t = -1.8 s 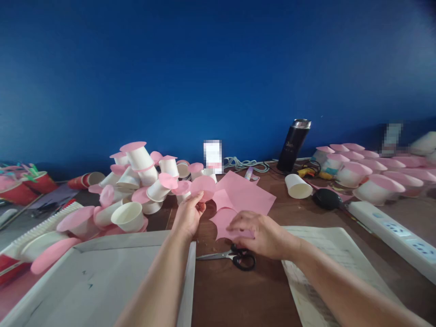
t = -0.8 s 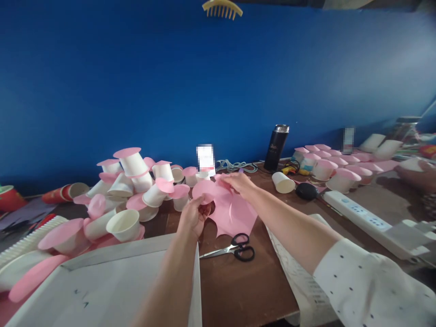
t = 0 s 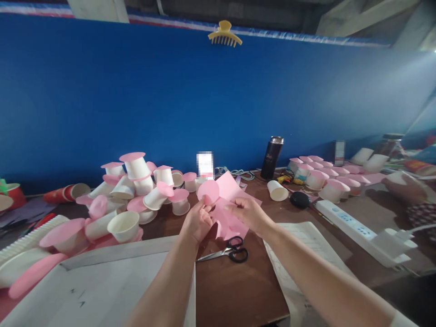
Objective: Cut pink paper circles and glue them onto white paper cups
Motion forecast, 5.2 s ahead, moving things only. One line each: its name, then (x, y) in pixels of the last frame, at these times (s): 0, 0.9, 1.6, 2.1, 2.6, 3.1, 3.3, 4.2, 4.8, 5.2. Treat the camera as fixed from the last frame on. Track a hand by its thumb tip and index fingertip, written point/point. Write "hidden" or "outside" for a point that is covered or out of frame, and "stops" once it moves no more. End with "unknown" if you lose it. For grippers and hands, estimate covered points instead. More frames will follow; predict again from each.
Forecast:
pink paper circle: (208, 192) (205, 197) (211, 201) (215, 204) (219, 207) (227, 216) (227, 216) (222, 210) (220, 206) (217, 202)
pink paper sheet with scalloped edge: (233, 204) (232, 202) (232, 202) (231, 226) (232, 229) (229, 220) stops
black-handled scissors: (227, 252) (227, 252) (228, 246) (232, 278) (232, 278) (232, 278) (232, 278) (232, 278) (232, 279) (231, 263)
thin curved pink paper strip: hidden hidden hidden hidden hidden hidden hidden (234, 235) (228, 253) (222, 269)
left hand: (208, 197)/(209, 200) (202, 199)/(202, 200) (208, 200)/(209, 203) (213, 203)/(214, 209) (216, 207)/(213, 218) (222, 214)/(216, 225) (222, 214)/(216, 226) (221, 209)/(216, 218) (219, 204)/(216, 210) (218, 206)/(215, 206)
right hand: (225, 207)/(236, 213) (240, 279)/(224, 266) (233, 247)/(227, 241) (238, 228)/(233, 224) (237, 229)/(232, 226) (242, 224)/(241, 227) (245, 228)/(244, 231) (235, 229)/(244, 231) (253, 306)/(233, 281) (248, 263)/(237, 262)

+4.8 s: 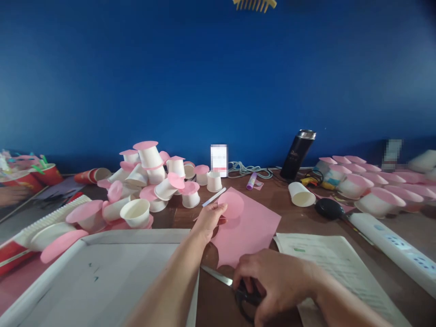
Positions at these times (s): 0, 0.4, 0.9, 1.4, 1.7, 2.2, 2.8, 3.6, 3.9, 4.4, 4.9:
pink paper circle: (231, 205) (229, 200) (222, 196) (214, 192) (215, 192) (223, 195) (224, 196) (224, 197) (217, 195) (219, 198) (229, 205)
black-handled scissors: (238, 287) (239, 268) (245, 256) (250, 221) (245, 224) (244, 223) (244, 223) (244, 225) (246, 228) (246, 247) (246, 253)
thin curved pink paper strip: (236, 258) (228, 275) stops
left hand: (230, 203)/(227, 209) (229, 205)/(226, 205) (222, 203)/(218, 202) (211, 192)/(207, 198) (212, 192)/(206, 198) (219, 196)/(214, 201) (220, 196)/(215, 201) (221, 197)/(216, 202) (215, 194)/(210, 200) (216, 195)/(213, 200) (225, 203)/(224, 206)
right hand: outside/(239, 291) (259, 275)/(245, 271) (260, 273)/(236, 244) (247, 227)/(240, 217) (241, 233)/(236, 226) (240, 229)/(235, 222) (240, 230)/(234, 224) (239, 230)/(234, 226) (242, 239)/(241, 230) (257, 254)/(245, 246) (259, 260)/(246, 250)

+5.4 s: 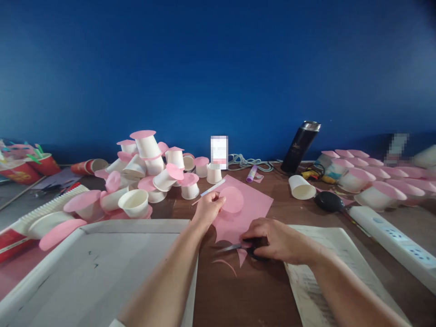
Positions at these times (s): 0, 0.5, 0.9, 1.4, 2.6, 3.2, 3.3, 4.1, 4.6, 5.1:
pink paper circle: (231, 200) (232, 201) (238, 203) (240, 213) (240, 208) hidden hidden hidden (248, 211) (248, 211)
purple and white glue stick: (252, 173) (252, 173) (252, 173) (252, 173) (251, 172) (252, 183) (250, 186) (256, 188) (263, 189) (245, 194)
purple glue stick cap: (249, 180) (249, 180) (249, 180) (249, 180) (249, 180) (242, 198) (239, 203) (241, 204) (265, 209) (225, 198)
left hand: (226, 197)/(224, 202) (226, 198)/(224, 203) (232, 202)/(231, 202) (233, 213)/(237, 208) (234, 211)/(235, 215) (243, 203)/(239, 198) (245, 206)/(240, 204) (244, 206)/(239, 211) (233, 195)/(233, 194) (219, 186)/(220, 200)
right hand: (256, 254)/(242, 247) (257, 259)/(246, 244) (252, 204)/(253, 198) (245, 212)/(247, 201) (251, 168)/(253, 168) (251, 186)/(248, 186) (248, 188)/(246, 188) (253, 184)/(250, 197) (256, 183)/(246, 195) (245, 199)/(240, 196)

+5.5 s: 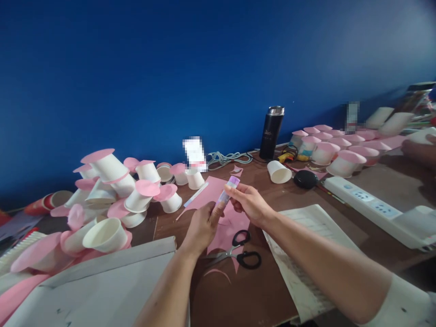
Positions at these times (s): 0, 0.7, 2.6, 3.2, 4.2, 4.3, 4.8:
purple and white glue stick: (227, 193) (234, 184) (236, 193) (232, 195) (225, 203) stops
purple glue stick cap: (219, 208) hidden (190, 209) stops
left hand: (221, 202)/(221, 217) (224, 203)/(219, 222) (222, 222)/(223, 214) (221, 212)/(221, 214) (217, 210)/(220, 213) stops
right hand: (226, 186)/(229, 196) (236, 170)/(244, 184) (232, 186)/(234, 192) (229, 187)/(233, 194) (218, 209)/(227, 210) (218, 210)/(227, 210) (220, 212)/(227, 214)

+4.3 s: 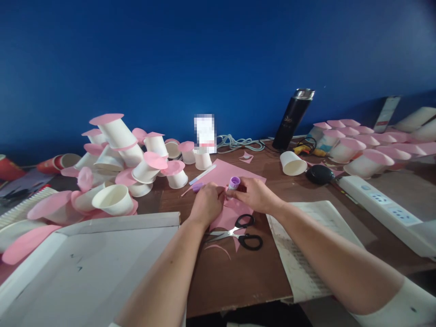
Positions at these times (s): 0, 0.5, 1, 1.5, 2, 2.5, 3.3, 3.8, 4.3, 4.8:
pink paper circle: (227, 197) (228, 200) (228, 199) (229, 198) (230, 197) (228, 195) (230, 188) (233, 194) stops
purple and white glue stick: (233, 186) (234, 187) (234, 185) (235, 189) (243, 177) (235, 184) (255, 165) (254, 163) (242, 169) (246, 167)
purple glue stick cap: (198, 188) (198, 188) (198, 188) (198, 188) (198, 188) (198, 188) (198, 188) (197, 187) (212, 182) (214, 186)
left hand: (223, 192)/(226, 194) (223, 192)/(223, 199) (222, 193)/(222, 198) (223, 192)/(223, 199) (222, 191)/(221, 198) (223, 192)/(223, 197) (224, 190)/(227, 191) (200, 183)/(199, 179) (213, 186)/(213, 180) (216, 190)/(215, 186)
right hand: (226, 192)/(234, 193) (228, 193)/(234, 196) (229, 192)/(236, 195) (231, 198)/(239, 198) (237, 179)/(247, 184) (229, 191)/(240, 194) (257, 158)/(261, 166) (255, 157)/(258, 164) (242, 169)/(240, 174) (243, 167)/(241, 173)

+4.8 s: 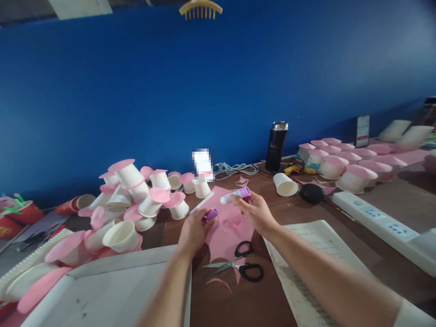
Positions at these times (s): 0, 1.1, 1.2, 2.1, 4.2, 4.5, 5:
pink paper circle: (232, 219) (232, 219) (232, 219) (232, 219) (220, 197) (216, 201) (216, 202)
purple and white glue stick: (236, 195) (243, 192) (244, 193) (251, 201) hidden (237, 197) (237, 197)
purple glue stick cap: (211, 214) (209, 215) (209, 215) (199, 209) stops
left hand: (214, 219)/(213, 215) (216, 219)/(219, 215) (219, 223)/(222, 221) (219, 226)/(221, 224) (211, 211)/(210, 206) (210, 212)/(214, 214) (211, 212)/(214, 217)
right hand: (233, 196)/(233, 200) (239, 190)/(242, 200) (241, 188)/(244, 198) (243, 194)/(254, 205) (228, 202)/(233, 206) (224, 206)/(230, 213) (221, 210)/(231, 218)

